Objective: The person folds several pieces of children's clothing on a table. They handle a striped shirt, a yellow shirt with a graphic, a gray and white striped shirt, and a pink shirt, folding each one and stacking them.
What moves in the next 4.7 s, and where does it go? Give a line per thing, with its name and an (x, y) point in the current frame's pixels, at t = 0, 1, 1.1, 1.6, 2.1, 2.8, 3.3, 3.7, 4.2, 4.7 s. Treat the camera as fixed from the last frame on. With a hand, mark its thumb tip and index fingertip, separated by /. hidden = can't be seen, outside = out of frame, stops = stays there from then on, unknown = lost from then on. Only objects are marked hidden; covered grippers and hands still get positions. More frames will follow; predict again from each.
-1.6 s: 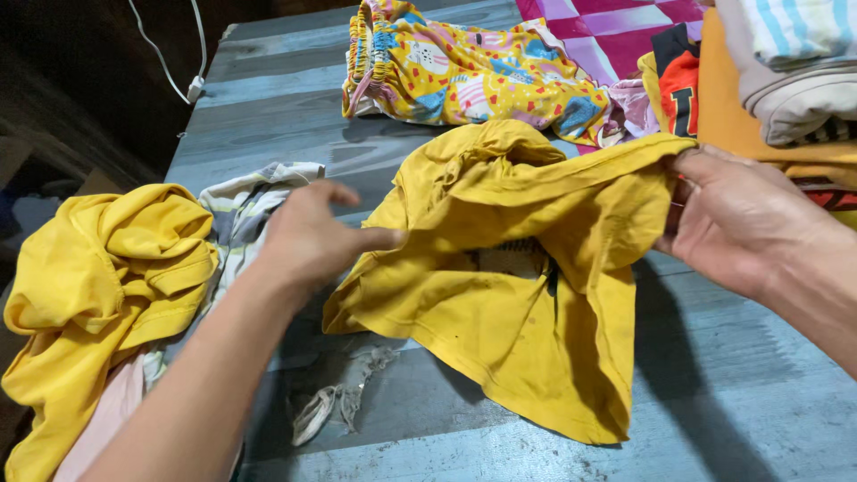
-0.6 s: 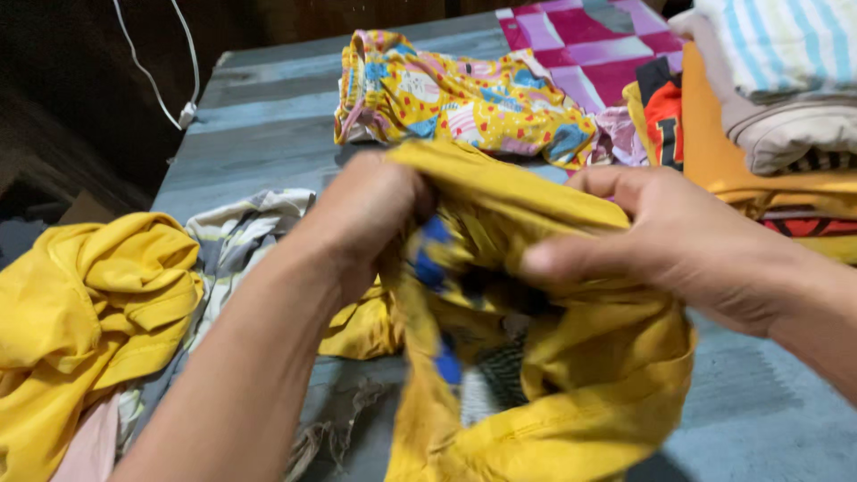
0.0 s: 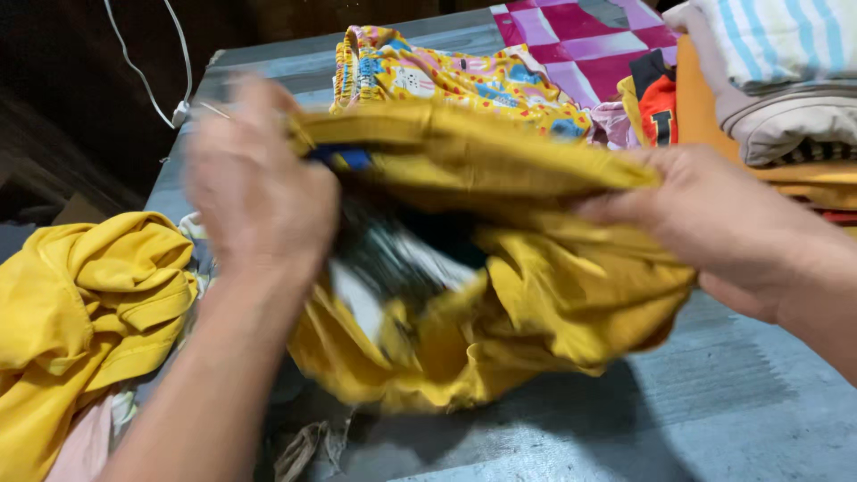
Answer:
yellow graphic T-shirt: (489, 254) (540, 278) (542, 280) (571, 294) (567, 306) (561, 311) (545, 316) (512, 291) (508, 306) (492, 297)
left hand: (286, 164)/(277, 109) (446, 130)/(442, 121) (521, 190)/(481, 153) (513, 241)/(517, 222) (466, 231)/(464, 217) (495, 238)/(513, 224) (499, 189)/(545, 198) (421, 118)/(489, 136) (443, 178)/(489, 193) (453, 156)/(494, 178)
right hand: (567, 207)/(547, 184) (578, 235)/(560, 200) (604, 182)/(561, 165) (601, 161)/(542, 176) (576, 195)/(533, 178) (591, 193)/(551, 195) (594, 187)/(597, 183) (580, 273)/(574, 227) (595, 228)/(577, 209) (540, 251)/(523, 224)

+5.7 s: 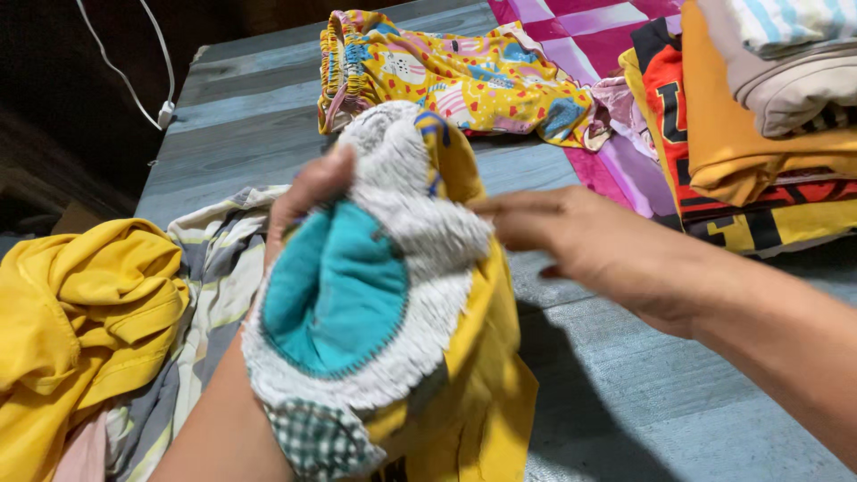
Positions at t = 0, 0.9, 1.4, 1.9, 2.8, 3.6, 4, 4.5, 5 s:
yellow graphic T-shirt: (408, 301) (416, 270) (495, 267) (469, 267) (509, 259) (501, 251) (510, 234) (529, 265) (490, 293)
left hand: (323, 151)/(420, 167) (359, 156)/(444, 129) (417, 208)/(440, 189) (450, 131)/(415, 168) (438, 68)/(430, 106) (436, 81)/outside (430, 117)/(421, 103) (411, 297)/(412, 315) (189, 164)/(241, 179)
right hand: (469, 230)/(438, 217) (489, 198)/(437, 222) (548, 164)/(532, 202) (623, 46)/(513, 109) (656, 8)/(576, 53) outside/(502, 71) outside outside/(556, 56) (715, 80)/(590, 169)

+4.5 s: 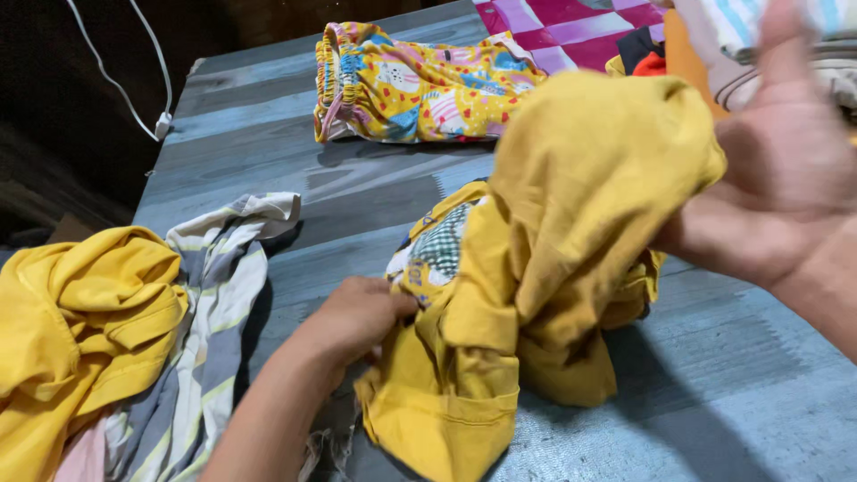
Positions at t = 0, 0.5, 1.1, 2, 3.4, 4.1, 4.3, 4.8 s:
yellow graphic T-shirt: (529, 268) (491, 295) (492, 291) (469, 292) (413, 298) (409, 290) (418, 286) (434, 280)
left hand: (413, 300)/(415, 318) (200, 169)/(250, 184) (322, 267)/(318, 289) (371, 263)/(370, 287) (111, 203)/(125, 213) (164, 204)/(166, 197) (169, 196)/(159, 176) (135, 173)/(123, 147)
right hand: outside/(554, 68) (706, 90)/(587, 175) (709, 121)/(609, 164) (583, 246)/(646, 176) (639, 231)/(656, 220) (617, 228)/(616, 212) (550, 246)/(553, 217) (579, 243)/(584, 215)

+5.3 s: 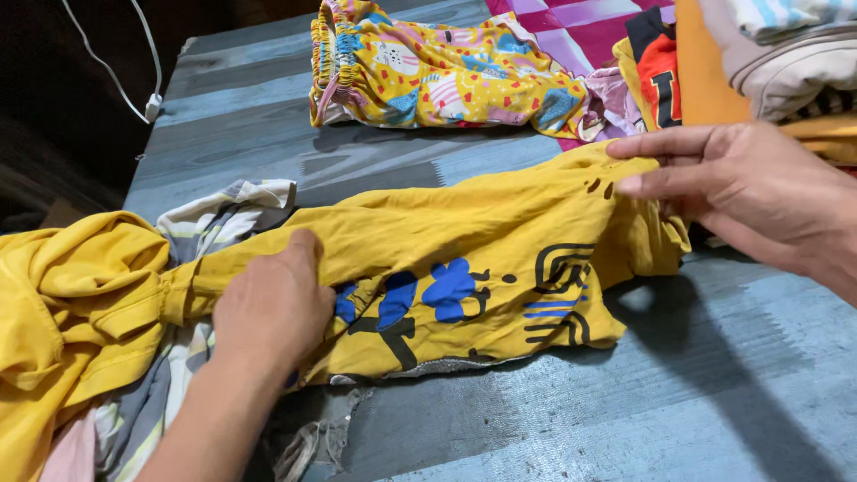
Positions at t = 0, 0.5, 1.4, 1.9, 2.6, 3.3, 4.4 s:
yellow graphic T-shirt: (449, 268) (480, 189) (491, 220) (475, 214) (461, 280) (490, 294) (485, 119)
left hand: (314, 285)/(305, 257) (315, 54)/outside (331, 152)/(317, 132) (231, 120)/(282, 121) (257, 357)/(251, 352) (336, 284)/(321, 299) (166, 14)/(218, 39)
right hand: (621, 178)/(598, 150) (625, 161)/(617, 163) (682, 181)/(647, 193) (695, 176)/(653, 187) (674, 203)/(624, 222) (706, 218)/(664, 245) outside

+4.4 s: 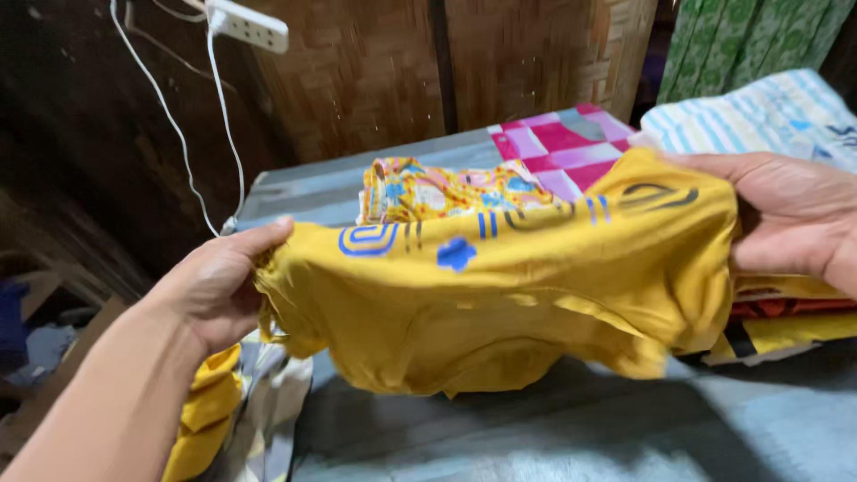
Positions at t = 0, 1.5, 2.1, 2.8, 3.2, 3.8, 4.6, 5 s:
yellow graphic T-shirt: (495, 281) (472, 141) (472, 180) (471, 181) (431, 236) (482, 396) (478, 437) (485, 439)
left hand: (284, 213)/(310, 222) (213, 46)/(274, 74) (221, 63)/(268, 73) (174, 126)/(185, 127) (165, 165)/(193, 185) (308, 300)/(307, 304) (543, 393)/(527, 381) (555, 371)/(549, 374)
right hand: (681, 139)/(644, 160) outside/(618, 7) outside/(671, 14) outside (645, 84)/(622, 95) (580, 242)/(590, 239) (600, 370)/(618, 390) (599, 379)/(606, 394)

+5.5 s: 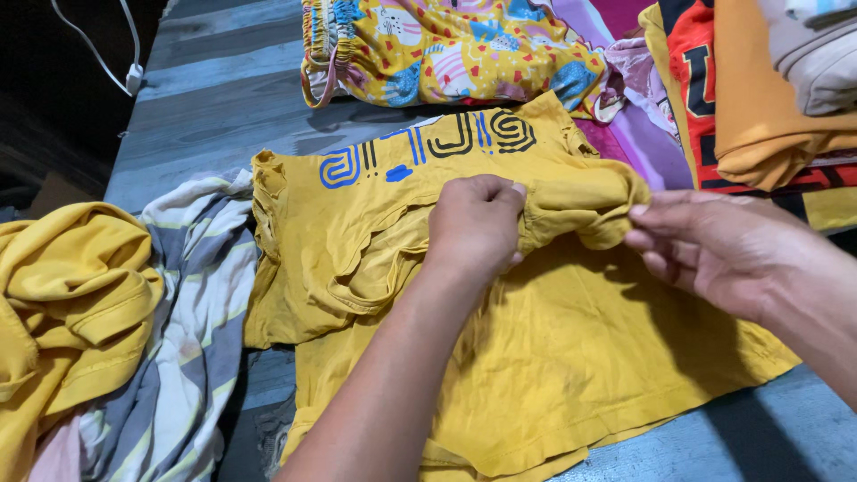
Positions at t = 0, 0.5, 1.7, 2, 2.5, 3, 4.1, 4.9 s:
yellow graphic T-shirt: (482, 295) (487, 293) (490, 299) (491, 302) (471, 316) (471, 314) (495, 291) (506, 278)
left hand: (519, 188)/(522, 203) (496, 163)/(510, 178) (511, 292)/(496, 305) (542, 299)/(517, 307) (352, 284)/(348, 276) (256, 336)/(242, 326) (292, 174)/(271, 174) (356, 108)/(356, 119)
right hand: (645, 209)/(646, 205) (693, 173)/(699, 178) (743, 166)/(741, 150) (632, 280)/(617, 235) (529, 261)/(519, 225) (351, 304)/(376, 311) (563, 101)/(588, 103) (527, 75)/(515, 66)

